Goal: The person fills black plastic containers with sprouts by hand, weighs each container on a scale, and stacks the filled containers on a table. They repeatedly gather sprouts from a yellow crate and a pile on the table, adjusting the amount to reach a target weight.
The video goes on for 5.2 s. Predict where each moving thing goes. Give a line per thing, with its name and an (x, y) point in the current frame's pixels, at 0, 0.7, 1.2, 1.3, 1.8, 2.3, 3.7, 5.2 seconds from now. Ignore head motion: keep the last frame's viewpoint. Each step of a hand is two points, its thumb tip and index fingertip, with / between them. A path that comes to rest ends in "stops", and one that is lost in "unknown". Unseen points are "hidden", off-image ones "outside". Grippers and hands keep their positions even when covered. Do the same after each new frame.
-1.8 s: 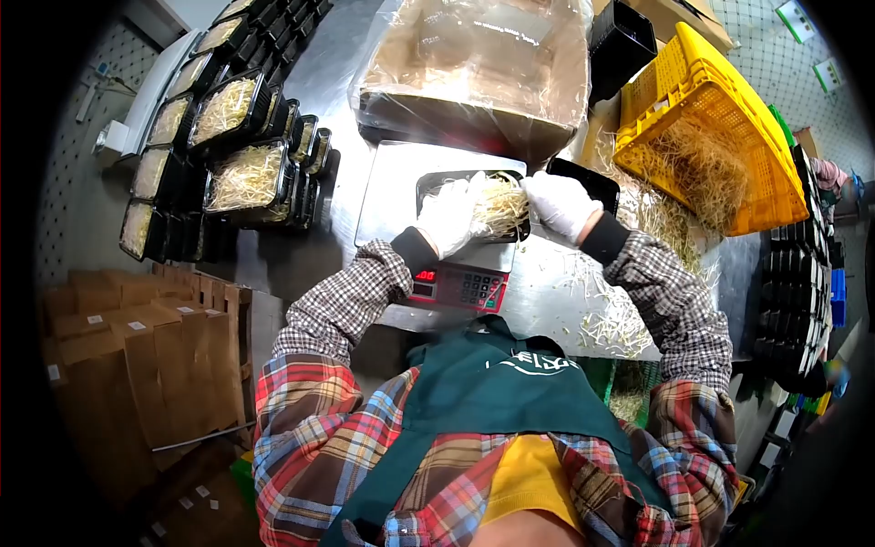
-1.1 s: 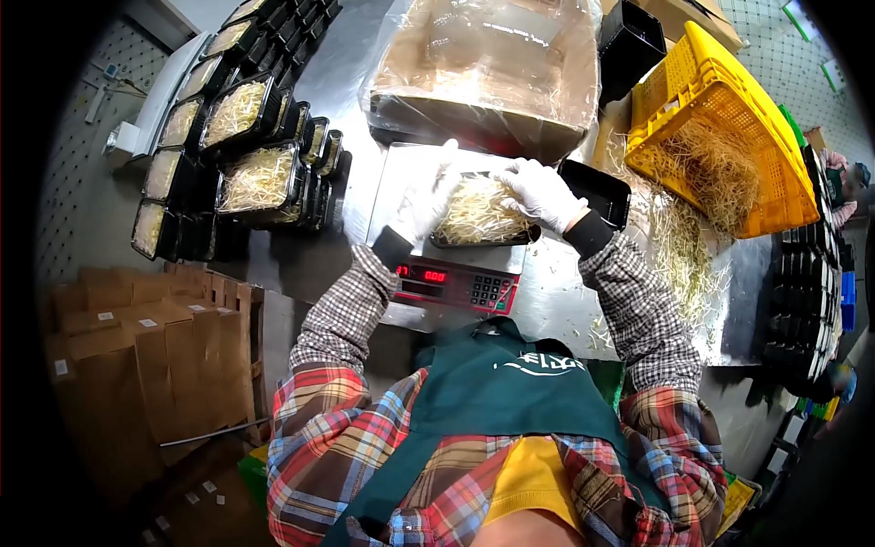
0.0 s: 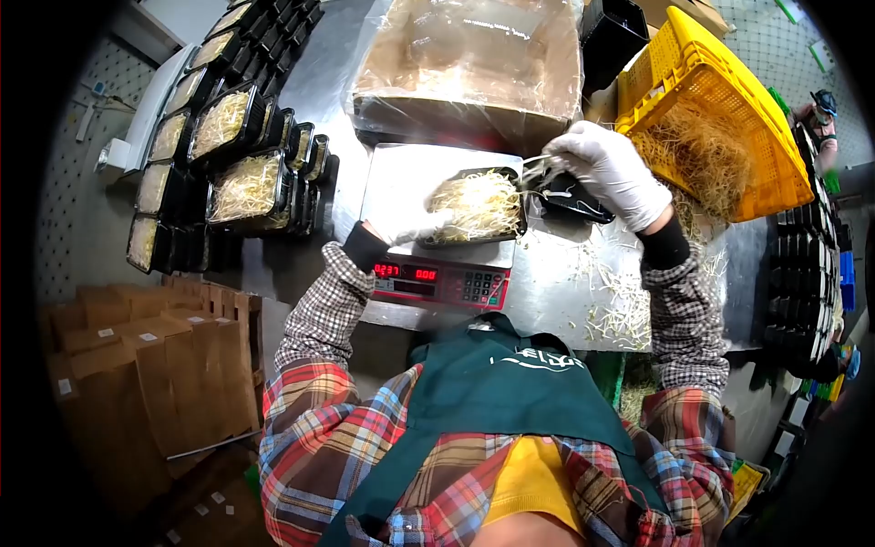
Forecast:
black plastic tray: (577, 194) (577, 194) (577, 194) (577, 194) (577, 194) (553, 203) (565, 187) (565, 187)
pile of sprouts with green husks: (636, 287) (636, 287) (636, 287) (758, 271) (749, 256) (700, 228) (709, 277) (711, 272)
left hand: (447, 216)/(454, 172) (455, 206)/(458, 172) (553, 253)/(560, 219) (587, 291)/(595, 254) (629, 223)/(614, 233) (556, 227)/(558, 227) (652, 294)/(670, 262) (599, 274)/(613, 247)
right hand: (555, 161)/(552, 156) (557, 220)/(556, 205) (619, 246)/(622, 236) (651, 267)/(662, 254) (662, 250)/(667, 235) (620, 201)/(614, 189) (673, 325)/(700, 291) (686, 281)/(687, 263)

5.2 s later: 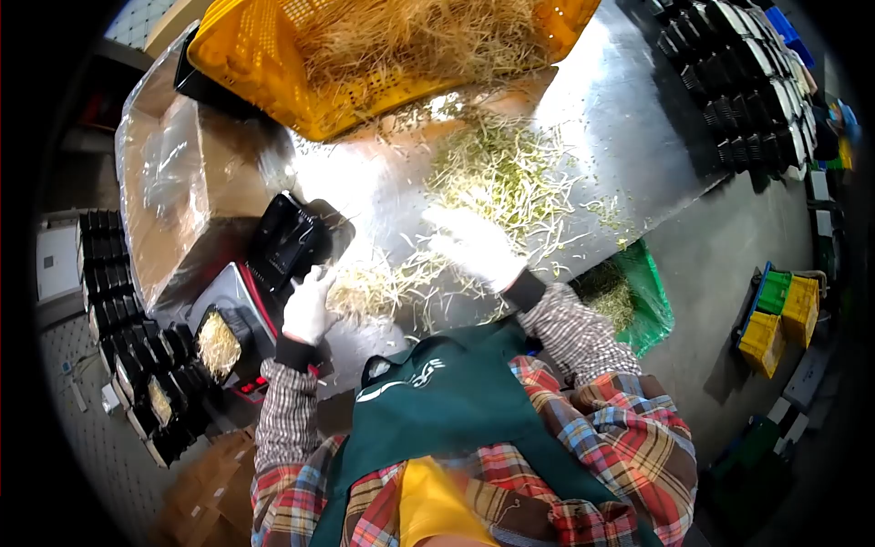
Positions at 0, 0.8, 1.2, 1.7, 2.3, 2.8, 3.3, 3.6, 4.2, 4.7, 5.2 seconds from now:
pile of sprouts with green husks: (502, 185) (479, 203) (475, 201) (486, 225) (486, 215) (480, 209) (480, 201) (478, 212) (478, 223) (481, 209) (479, 217)
bunch of pale bean sprouts: (369, 291) (344, 284) (344, 284) (344, 284) (344, 284) (344, 284) (344, 284) (344, 284) (371, 291) (347, 283) (347, 283)
left hand: (339, 311)/(336, 272) (375, 142)/(345, 130) (429, 162)/(411, 125) (474, 201)/(459, 162) (455, 259)/(446, 208) (456, 234)/(456, 218) (456, 246)/(450, 221) (448, 260)/(448, 224) (359, 290)/(351, 244) (443, 247)/(443, 226) (447, 291)/(433, 241)
right hand: (436, 248)/(431, 218) (555, 93)/(572, 81) (490, 122)/(494, 97) (487, 194)/(475, 166) (506, 260)/(508, 198) (489, 237)/(487, 208) (477, 249)/(450, 205) (483, 261)/(469, 215) (433, 212)/(439, 160) (469, 231)/(452, 211) (476, 288)/(489, 239)

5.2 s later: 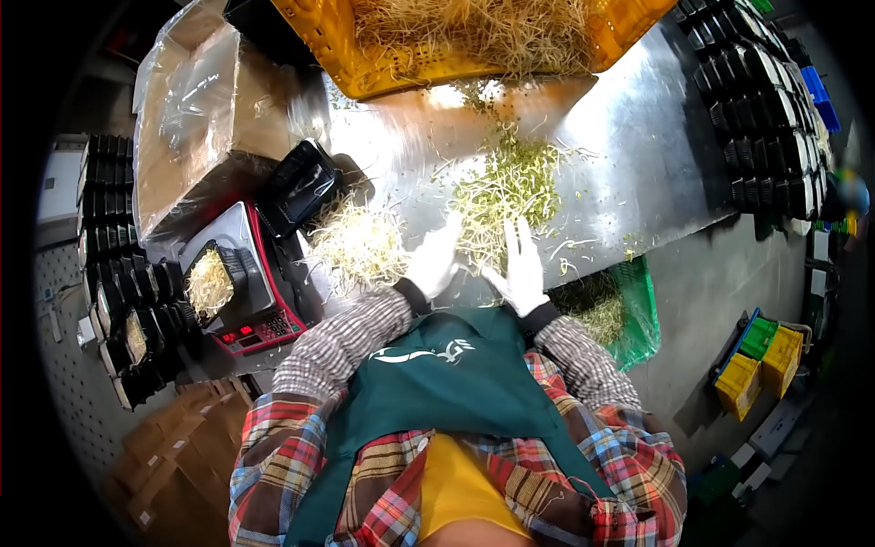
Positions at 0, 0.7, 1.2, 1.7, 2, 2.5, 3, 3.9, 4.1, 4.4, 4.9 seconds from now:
pile of sprouts with green husks: (506, 198) (512, 196) (508, 181) (551, 213) (630, 295) hidden hidden hidden hidden hidden hidden
bunch of pale bean sprouts: (358, 243) (371, 241) (358, 241) (358, 241) (358, 241) (372, 245) (363, 226) (398, 220) (409, 217) (413, 217) (425, 221)
left hand: (457, 268)/(453, 215) (359, 258)/(343, 209) (477, 248)/(448, 183) (553, 232)/(536, 183) (589, 330)/(614, 308) (346, 227)/(335, 196) (331, 245)/(306, 230) (355, 238)/(355, 202) (365, 217)/(376, 192) (353, 226)/(355, 207) (395, 220)/(407, 200)
right hand: (487, 268)/(511, 222) (402, 281)/(399, 242) (519, 198)/(519, 173) (528, 183)/(521, 173) (646, 278)/(645, 269) (619, 250)/(617, 249) (346, 265)/(381, 217) (393, 269)/(394, 210) (403, 253)/(400, 205) (434, 239)/(435, 204) (404, 251)/(426, 211)

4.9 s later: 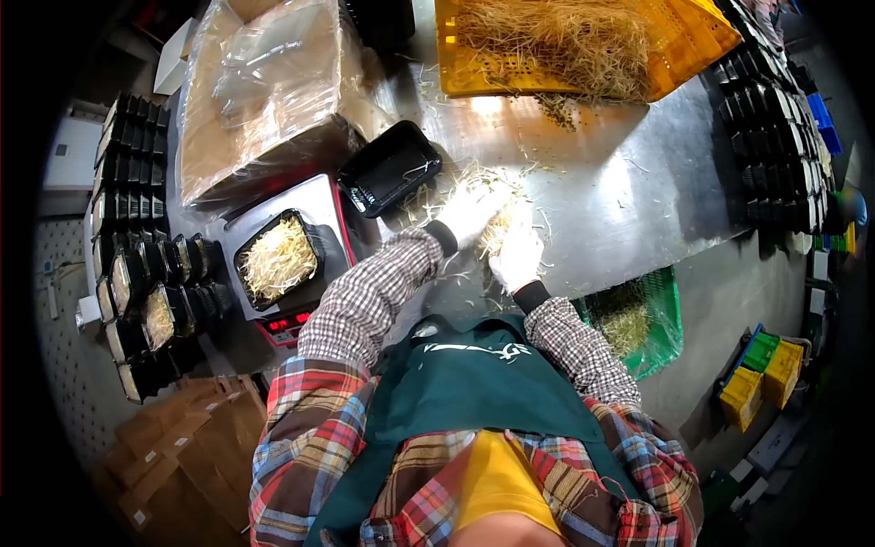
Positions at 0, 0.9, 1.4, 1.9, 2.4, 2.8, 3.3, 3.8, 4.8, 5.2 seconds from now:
bunch of pale bean sprouts: (499, 219) (483, 243) (459, 226) (464, 207) (488, 250) (504, 237) (518, 241) (514, 244) (514, 231) (518, 233)
left hand: (494, 211)/(505, 195) (439, 251)/(444, 199) (423, 231)/(424, 222) (430, 228)/(427, 216) (468, 280)/(462, 245) (502, 265)/(506, 271) (384, 3)/outside outside (384, 22)/(375, 11) (390, 22)/(384, 11)
right hand: (493, 243)/(520, 206) (396, 149)/(368, 135) (474, 229)/(466, 214) (484, 198)/(474, 187) (511, 276)/(503, 239) (499, 266)/(521, 227) (524, 267)/(533, 226) (531, 266)/(536, 235) (540, 252)/(543, 229) (541, 253)/(545, 229)

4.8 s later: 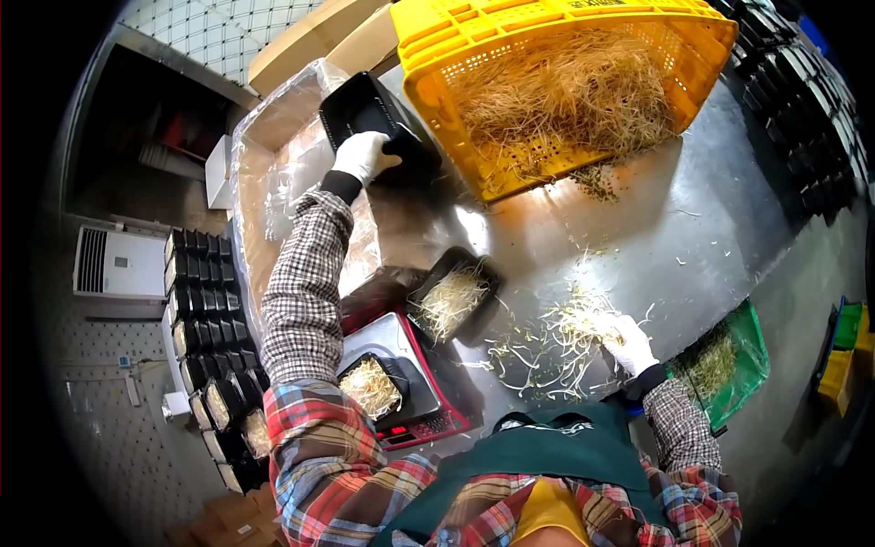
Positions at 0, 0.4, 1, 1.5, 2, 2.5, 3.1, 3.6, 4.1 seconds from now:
black plastic tray: (360, 116) (370, 119) (364, 136) (525, 292) (484, 308) (412, 388) (495, 395) (508, 364) (508, 364)
bunch of pale bean sprouts: (581, 320) (586, 322) (604, 306) (590, 303) (470, 309) (401, 392) (486, 395) (506, 368) (506, 368)
left hand: (398, 159)/(385, 148) (401, 166)/(391, 154) (344, 100)/(343, 85) (460, 293)/(469, 254) (432, 350)/(417, 320) (392, 436)/(349, 409) (466, 430)/(445, 401) (507, 412)/(474, 395) (596, 333)/(572, 301)
right hand: (606, 342)/(605, 318) (607, 343)/(608, 318) (625, 328)/(622, 307) (623, 342)/(600, 307) (609, 285)/(603, 271) (485, 361)/(474, 345) (555, 365)/(546, 359) (601, 338)/(593, 292) (641, 336)/(639, 291)

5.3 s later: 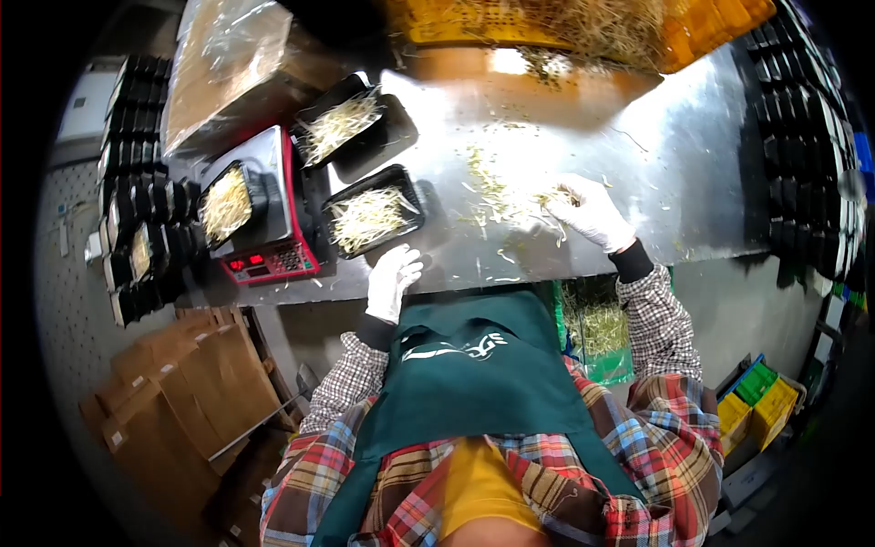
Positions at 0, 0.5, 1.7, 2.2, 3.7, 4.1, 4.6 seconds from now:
large clump of bean sprouts: hidden (604, 20) (604, 20) (605, 15) (561, 97) (559, 114) (554, 131)
left hand: (400, 256)/(406, 246) (468, 295)/(444, 238) (588, 78)/(601, 19) (564, 14)/outside (545, 174)/(550, 113) (542, 162)/(539, 105) (527, 189)/(531, 125)
right hand: (548, 206)/(545, 186) (425, 158)/(409, 133) (609, 75)/(639, 26) (640, 23)/(633, 2) (565, 179)/(568, 112) (570, 141)/(574, 111) (575, 187)/(563, 116)

